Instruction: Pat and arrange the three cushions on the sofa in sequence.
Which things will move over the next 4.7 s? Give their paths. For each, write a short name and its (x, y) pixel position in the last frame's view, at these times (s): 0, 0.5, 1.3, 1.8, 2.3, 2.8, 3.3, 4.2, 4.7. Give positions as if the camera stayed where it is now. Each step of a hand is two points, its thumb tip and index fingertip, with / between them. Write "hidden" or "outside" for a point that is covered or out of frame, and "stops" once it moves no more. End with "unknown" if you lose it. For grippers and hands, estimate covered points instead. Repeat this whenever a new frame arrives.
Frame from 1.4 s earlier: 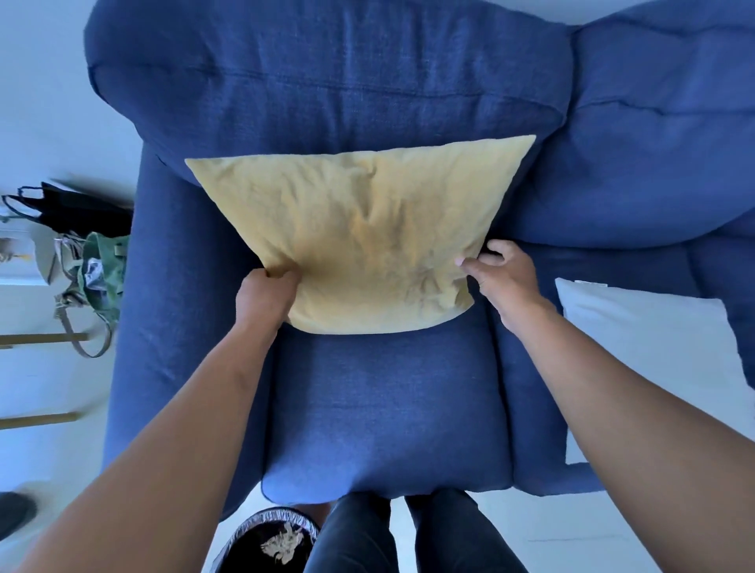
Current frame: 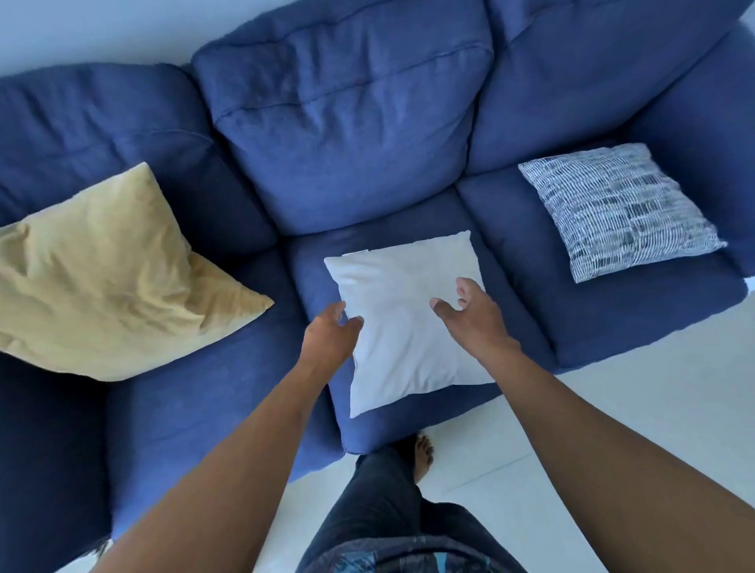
white cushion: (409, 319) (417, 310) (387, 188) (381, 195) (374, 207) stops
black and white patterned cushion: (619, 210) (619, 210) (619, 210) (619, 210) (619, 210) (619, 210) (619, 210) (612, 210) (630, 112)
left hand: (357, 319)/(358, 311) (374, 283)/(353, 293) (365, 217)/(335, 205) (360, 218)/(335, 213) (441, 209)/(430, 211) (617, 216)/(607, 210) (734, 227)/(683, 225) (582, 188)/(549, 204) (610, 146)/(595, 131)
right hand: (435, 298)/(459, 280) (442, 265)/(474, 270) (440, 188)/(446, 168) (435, 190)/(442, 180) (523, 173)/(524, 173) (720, 208)/(726, 198) outside (669, 166)/(682, 179) (690, 111)/(697, 98)

